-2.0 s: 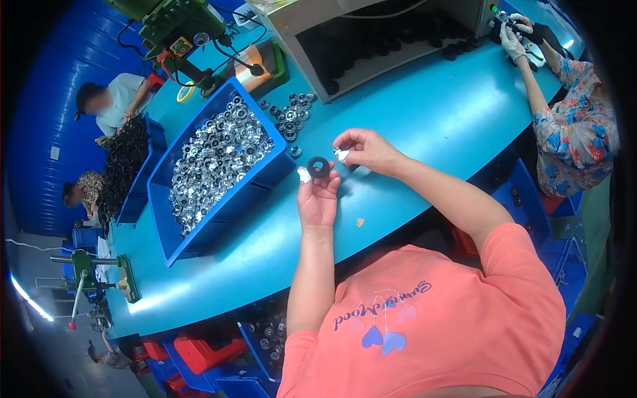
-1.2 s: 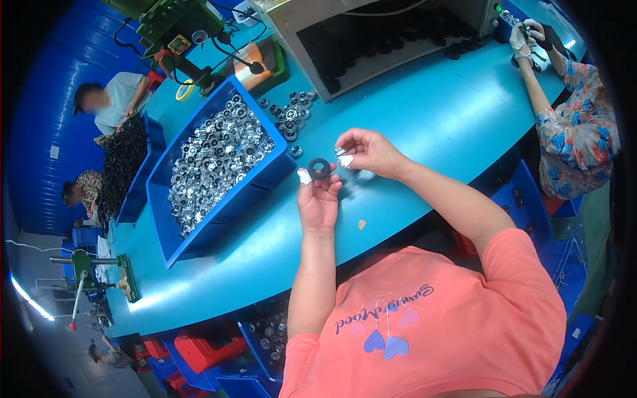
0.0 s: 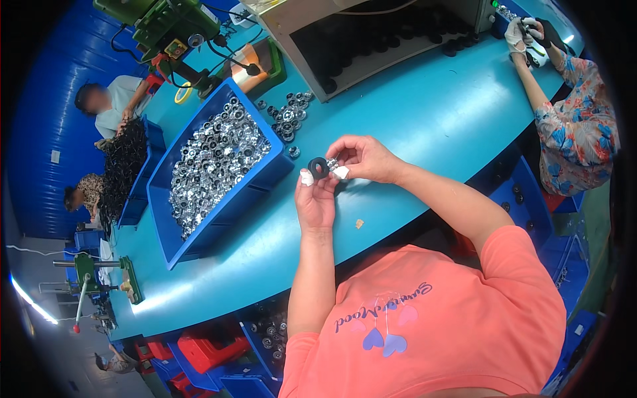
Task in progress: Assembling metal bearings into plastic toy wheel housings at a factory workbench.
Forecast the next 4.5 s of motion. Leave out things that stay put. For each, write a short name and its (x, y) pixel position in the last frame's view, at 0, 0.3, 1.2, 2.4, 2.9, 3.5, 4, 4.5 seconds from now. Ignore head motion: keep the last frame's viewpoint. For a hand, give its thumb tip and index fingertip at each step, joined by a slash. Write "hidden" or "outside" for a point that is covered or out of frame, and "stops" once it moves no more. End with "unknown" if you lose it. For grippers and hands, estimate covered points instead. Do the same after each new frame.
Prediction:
chrome wheel hub: (332, 164) (337, 161) (334, 166) (335, 162) (335, 166) (333, 169) (333, 169) (324, 175)
left hand: (302, 172)/(314, 167) (303, 174)/(312, 166) (316, 171)/(323, 169) (313, 173)/(320, 165) (322, 171)/(321, 160) (333, 172)/(318, 158) (331, 171)/(319, 158) (324, 173)/(317, 163)

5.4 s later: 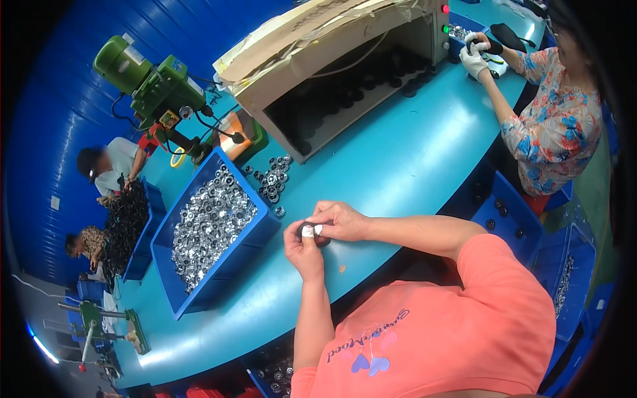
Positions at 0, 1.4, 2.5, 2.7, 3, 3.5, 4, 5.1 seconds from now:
black rubber tire ring: (306, 231) (309, 222) (310, 232) (315, 231) (309, 229) (278, 356) hidden hidden
chrome wheel hub: (309, 231) (310, 221) (310, 228) (316, 228) (309, 227) (278, 354) hidden hidden
black rubber tire ring: (304, 147) (304, 147) (304, 147) (304, 147) (304, 147) (314, 144) (307, 174) (293, 228)
chrome wheel hub: (280, 212) (280, 212) (280, 212) (280, 212) (280, 212) (280, 212) (280, 212) (293, 208)
left hand: (306, 226)/(302, 222) (322, 225)/(305, 209) (318, 230)/(302, 218) (317, 231)/(305, 217) (320, 227)/(302, 218) (291, 324)/(277, 317) (305, 273)/(300, 260) (278, 235)/(286, 216)
right hand: (316, 232)/(305, 226) (318, 218)/(305, 212) (318, 229)/(311, 230) (320, 228)/(310, 225) (318, 215)/(308, 219) (318, 155)/(313, 144) (317, 185)/(310, 165) (299, 215)/(293, 205)

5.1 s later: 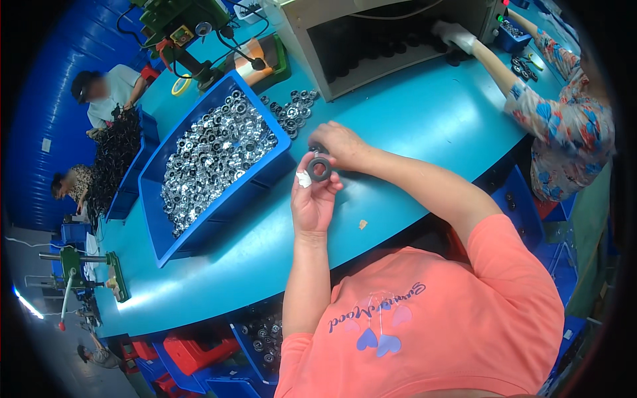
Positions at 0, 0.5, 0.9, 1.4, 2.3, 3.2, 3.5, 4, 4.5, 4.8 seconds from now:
chrome wheel hub: (315, 148) (341, 161) (341, 165) (340, 164) (341, 165) (340, 155) (340, 158) (339, 160) (343, 153) (345, 147)
left hand: (300, 175)/(311, 154) (341, 172)/(321, 159) (342, 173)/(318, 161) (341, 173)/(311, 159) (340, 173)/(302, 158) (318, 169)/(313, 153) (315, 171)/(313, 153) (318, 173)/(315, 152) (316, 173)/(314, 153) (312, 172)/(314, 152)
right hand: (319, 157)/(314, 145) (344, 174)/(334, 159) (340, 181)/(330, 165) (339, 180)/(330, 164) (339, 181)/(329, 165) (342, 171)/(337, 152) (342, 172)/(333, 154) (342, 174)/(335, 156) (348, 164)/(334, 148) (354, 153)/(336, 143)

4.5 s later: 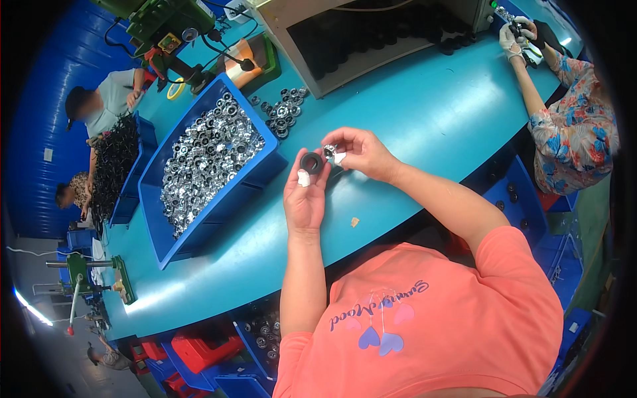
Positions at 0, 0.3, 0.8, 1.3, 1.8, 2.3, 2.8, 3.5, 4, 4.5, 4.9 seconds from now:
black rubber tire ring: (312, 163) (310, 163) (309, 164) (311, 163) (317, 164) (314, 168) (316, 170) (318, 169) (318, 162) (327, 164) (328, 164)
chrome wheel hub: (330, 151) (332, 145) (328, 150) (322, 158) (319, 164) (315, 169) (317, 170) (319, 170) (318, 164) (328, 165) (327, 164)
left hand: (306, 172)/(305, 151) (301, 172)/(304, 151) (301, 173)/(303, 152) (303, 171)/(306, 153) (312, 168)/(310, 153) (318, 170)/(309, 157) (319, 167)/(310, 155) (320, 167)/(315, 157) (317, 165)/(310, 151) (328, 171)/(320, 152) (331, 170)/(319, 149)
right hand: (337, 161)/(323, 146) (343, 150)/(325, 141) (338, 157)/(323, 145) (333, 171)/(320, 155) (332, 171)/(315, 158) (332, 175)/(317, 160) (330, 172)/(320, 160) (328, 173)/(323, 164) (326, 167)/(320, 158) (330, 163)/(326, 157) (329, 160)/(324, 153)

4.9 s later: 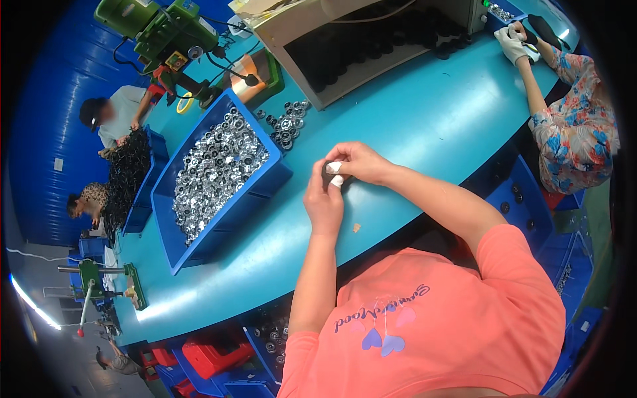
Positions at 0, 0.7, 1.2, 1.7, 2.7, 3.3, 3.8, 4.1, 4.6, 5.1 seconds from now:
black rubber tire ring: hidden hidden hidden hidden hidden (330, 163) (319, 168) (318, 170) (303, 180) (301, 175)
left hand: (332, 179)/(321, 159) (333, 180)/(319, 160) (324, 177)/(318, 167) (338, 179)/(318, 163) (325, 258)/(322, 248) (337, 171)/(323, 154) (328, 176)/(310, 160) (324, 178)/(308, 161) (284, 184)/(306, 168) (283, 179)/(306, 162)
right hand: (330, 169)/(326, 163) (331, 165)/(324, 164) (328, 169)/(321, 167) (329, 161)/(323, 162) (340, 74)/(330, 66) (340, 168)/(325, 153) (334, 168)/(314, 154) (324, 183)/(307, 169) (315, 190)/(301, 183) (349, 124)/(339, 112)

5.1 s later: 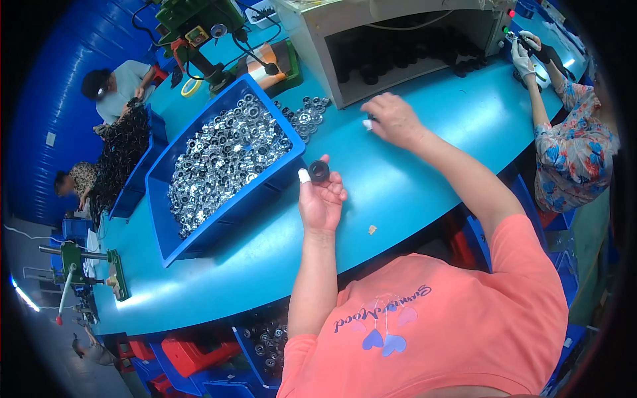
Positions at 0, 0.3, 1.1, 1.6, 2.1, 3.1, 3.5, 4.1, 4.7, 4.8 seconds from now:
black rubber tire ring: (318, 171) (325, 173) (328, 171) (326, 170) (327, 171) (338, 169) (335, 171) (333, 172) stops
chrome wheel hub: hidden hidden (334, 153) (342, 154) (343, 161) (342, 171) (339, 174) (334, 174) stops
small pile of chrome hubs: (308, 116) (301, 120) (325, 134) (337, 129) stops
left hand: (299, 173)/(325, 158) (303, 172)/(326, 157) (309, 172)/(333, 158) (308, 172)/(324, 154) (311, 171)/(328, 157) (330, 171)/(339, 160) (339, 173)/(334, 159) (337, 174)/(331, 163) (329, 174)/(325, 161) (328, 174)/(323, 161)
right hand: (371, 126)/(362, 112) (307, 125)/(300, 107) (339, 153)/(330, 146) (347, 162)/(333, 147) (349, 171)/(340, 157) (349, 173)/(350, 168) (347, 170)/(344, 162) (342, 177)/(337, 170) stops

